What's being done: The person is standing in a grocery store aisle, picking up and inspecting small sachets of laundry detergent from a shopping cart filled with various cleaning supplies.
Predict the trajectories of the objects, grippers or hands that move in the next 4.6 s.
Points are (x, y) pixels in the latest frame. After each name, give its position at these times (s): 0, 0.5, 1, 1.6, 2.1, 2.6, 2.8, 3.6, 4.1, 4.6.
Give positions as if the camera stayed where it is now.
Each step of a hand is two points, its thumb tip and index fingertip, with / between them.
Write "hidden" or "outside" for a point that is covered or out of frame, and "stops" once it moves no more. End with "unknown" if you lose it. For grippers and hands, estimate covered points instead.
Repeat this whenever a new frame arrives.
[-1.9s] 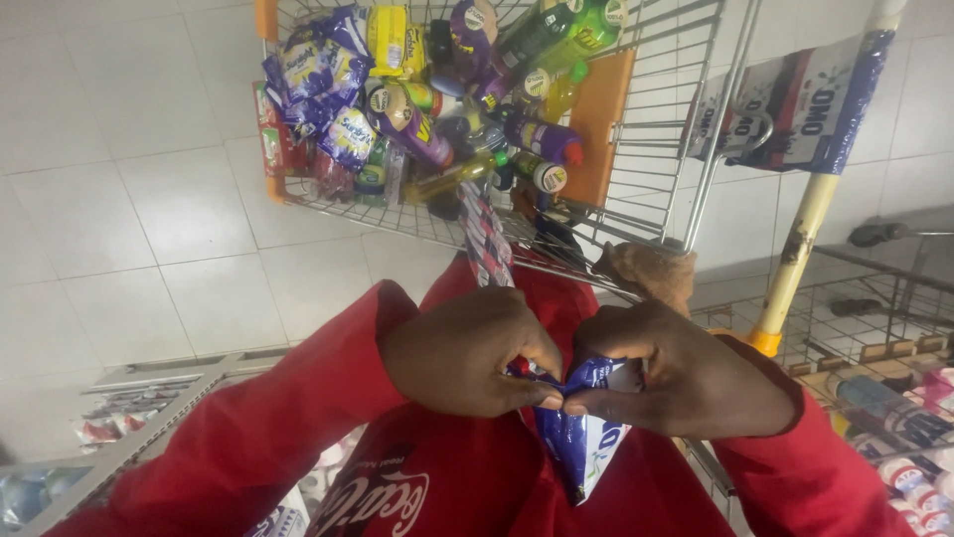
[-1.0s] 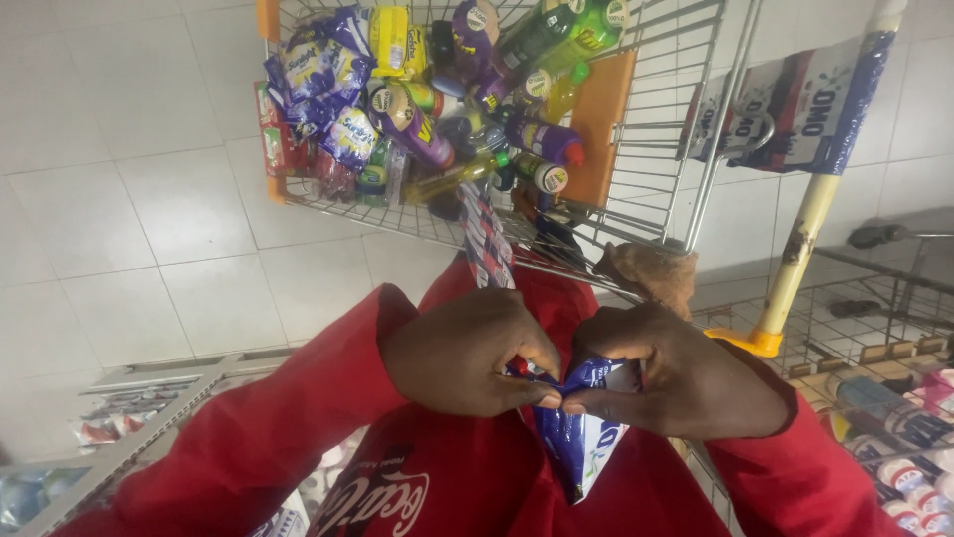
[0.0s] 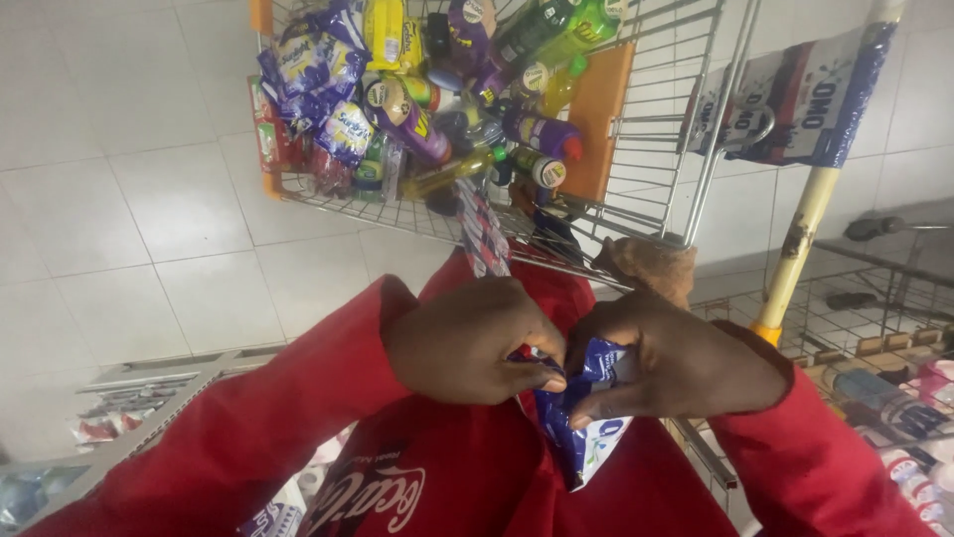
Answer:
strip of OMO detergent sachets: (484, 246) (474, 239) (475, 233) (467, 235) (477, 225) (495, 190) (502, 187) (524, 197) (553, 220) (546, 242)
single OMO detergent sachet: (586, 422) (574, 416) (573, 410) (575, 408) (585, 379) (526, 225) (513, 219) (528, 288) (523, 390) (525, 436)
left hand: (568, 385)/(544, 393) (564, 365)/(543, 381) (562, 362)/(541, 375) (559, 361)/(542, 377) (552, 339)/(549, 348) (496, 246)/(498, 255) (490, 262)/(497, 252) (424, 293)/(433, 285) (585, 341)/(562, 326) (567, 372)/(558, 385)
right hand: (576, 426)/(566, 387) (566, 408)/(567, 386) (570, 403)/(569, 379) (568, 404)/(570, 387) (578, 361)/(568, 346) (634, 228)/(632, 209) (586, 253)/(591, 206) (578, 250)/(560, 266) (598, 329)/(563, 338) (592, 370)/(578, 397)

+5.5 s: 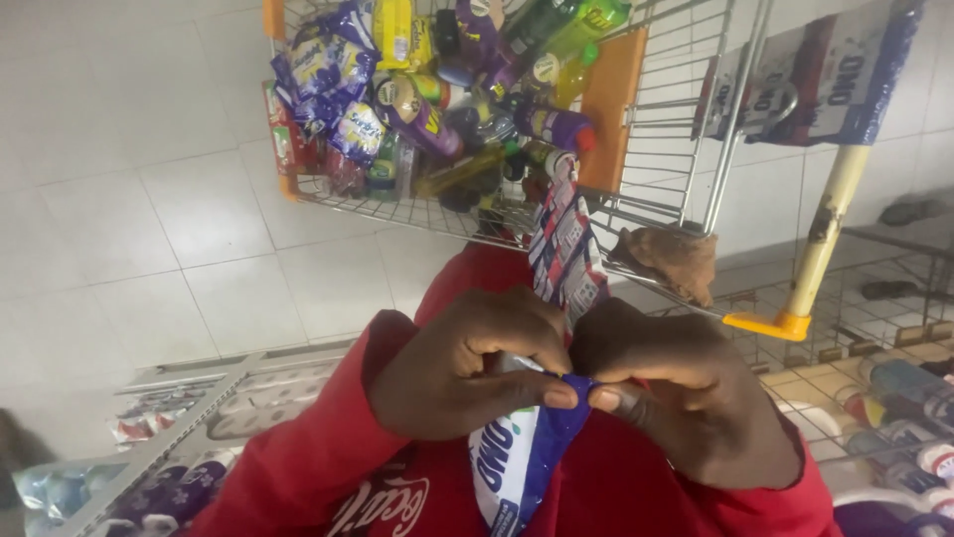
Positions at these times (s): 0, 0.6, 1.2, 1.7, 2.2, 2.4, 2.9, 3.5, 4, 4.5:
strip of OMO detergent sachets: (566, 257) (567, 257) (564, 249) (553, 230) (564, 217) (564, 209) (530, 207) (498, 156) (499, 149) (529, 119)
single OMO detergent sachet: (522, 447) (527, 450) (511, 440) (507, 410) (533, 368) (534, 365) (508, 269) (482, 224) (503, 186) (525, 149)
left hand: (579, 397)/(571, 399) (580, 397)/(568, 402) (563, 364)/(553, 392) (551, 321)/(505, 354) (575, 323)/(558, 328) (562, 299)/(523, 318) (527, 214)/(530, 215) (471, 172)/(468, 151) (451, 159)/(449, 143) (526, 157)/(508, 121)
right hand: (590, 386)/(590, 409) (584, 385)/(592, 413) (566, 362)/(575, 402) (585, 336)/(560, 349) (580, 307)/(572, 321) (574, 295)/(561, 314) (535, 194)/(522, 188) (484, 223)/(497, 169) (511, 198)/(504, 182) (543, 156)/(535, 152)

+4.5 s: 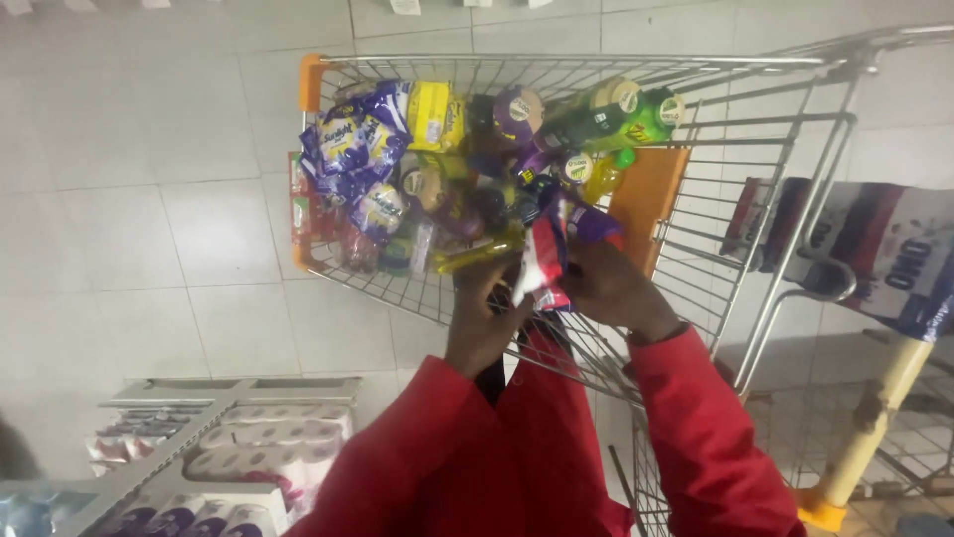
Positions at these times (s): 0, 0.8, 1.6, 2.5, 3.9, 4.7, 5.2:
strip of OMO detergent sachets: (549, 246) (521, 230) (522, 209) (528, 211) (546, 233) (536, 235) (531, 236)
single OMO detergent sachet: (541, 276) (493, 255) (487, 231) (498, 230) (517, 286) (510, 287) (505, 282)
left hand: (541, 291)/(527, 248) (496, 277)/(494, 249) (490, 249)/(491, 241) (476, 283)/(458, 278) (532, 268)/(544, 274) (520, 285)/(526, 283) (520, 278)/(524, 272)
right hand: (558, 282)/(551, 274) (527, 275)/(526, 264) (530, 250)/(528, 239) (526, 243)/(527, 228) (533, 286)/(535, 270) (514, 293)/(520, 275) (517, 289)/(515, 280)

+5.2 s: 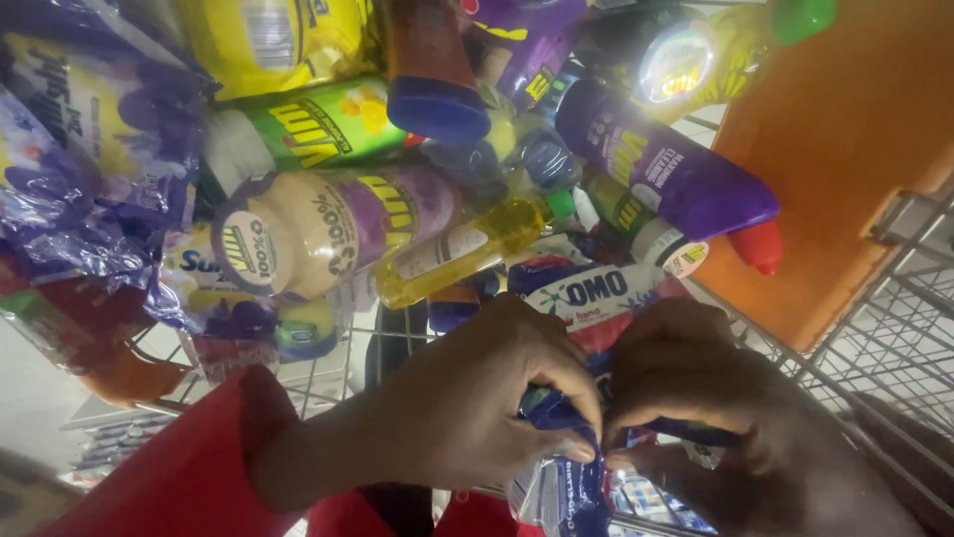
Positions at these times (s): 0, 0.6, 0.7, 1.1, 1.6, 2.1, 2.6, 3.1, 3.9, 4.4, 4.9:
strip of OMO detergent sachets: (599, 306) (604, 301) (600, 301) (603, 297) (605, 295) (607, 291) (610, 289) stops
single OMO detergent sachet: (563, 465) (558, 468) (555, 471) (561, 469) (551, 458) (552, 457) (554, 450) (551, 445) (548, 436) stops
left hand: (601, 456)/(614, 452) (576, 450)/(584, 449) (581, 448)/(590, 453) (575, 489)/(574, 442) (521, 442)/(574, 444) (522, 451)/(582, 444) (544, 451)/(574, 449) (556, 451)/(570, 444) (563, 447)/(575, 431) (560, 445)/(573, 416) (549, 445)/(576, 416)
right hand: (592, 467)/(584, 445) (571, 453)/(591, 451) (578, 456)/(593, 456) (572, 469)/(587, 453) (574, 467)/(584, 455) (580, 448)/(588, 451) (571, 467)/(585, 465) (569, 474)/(585, 454) (565, 480)/(584, 463) (579, 470)/(593, 464) (597, 454)/(593, 446)

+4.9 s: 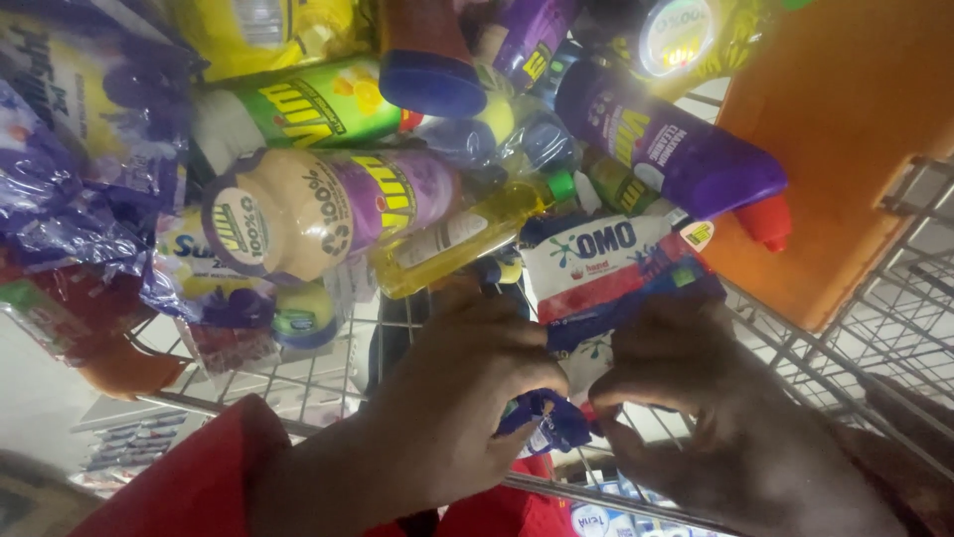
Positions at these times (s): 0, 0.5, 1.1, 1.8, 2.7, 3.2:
strip of OMO detergent sachets: (611, 274) (598, 270) (588, 288) stops
single OMO detergent sachet: (546, 421) (537, 387) (498, 372) (465, 443) (461, 449) outside
left hand: (545, 431)/(572, 401) (553, 366)/(549, 339) (487, 398)/(473, 328) (418, 428)/(426, 447) (419, 470)/(424, 425) (102, 325)/(67, 346)
right hand: (593, 438)/(588, 429) (609, 373)/(616, 348) (561, 422)/(538, 365) (520, 451)/(511, 418) (530, 432)/(518, 410) (620, 415)/(609, 366)

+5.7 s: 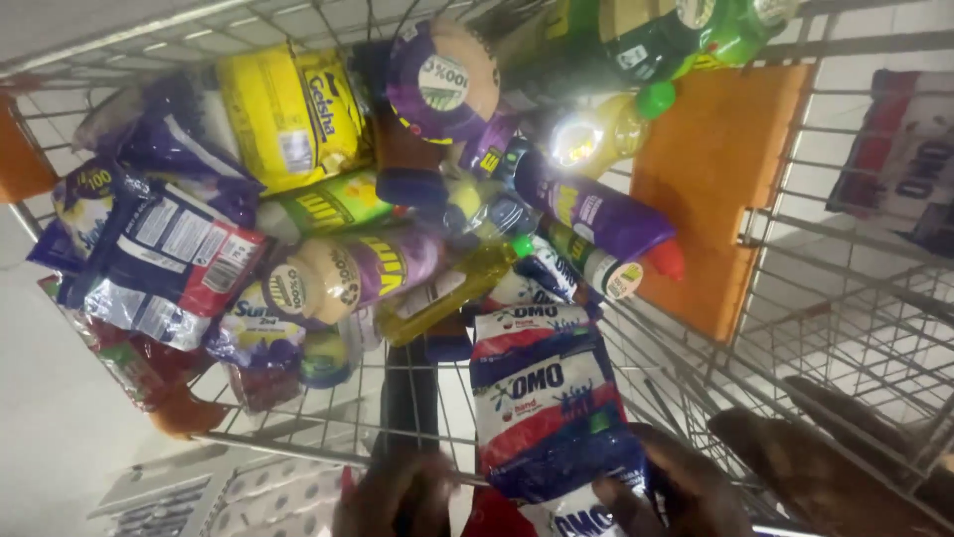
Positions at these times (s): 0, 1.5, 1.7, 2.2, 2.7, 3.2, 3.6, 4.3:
strip of OMO detergent sachets: (546, 395) (539, 343) (527, 335) (536, 318) (525, 305) (519, 301) (516, 298) (535, 292)
left hand: (450, 467)/(458, 449) (568, 420)/(564, 439) (570, 408)/(558, 421) (556, 421)/(553, 383) (578, 396)/(555, 405) (574, 397)/(537, 397) (567, 380)/(554, 385) (534, 385)/(538, 392)
right hand: (586, 483)/(575, 445) (598, 453)/(574, 434) (578, 474)/(562, 438) (573, 423)/(563, 404) (578, 411)/(568, 382) (558, 421)/(555, 402) (563, 411)/(560, 392) (545, 406)/(547, 387)

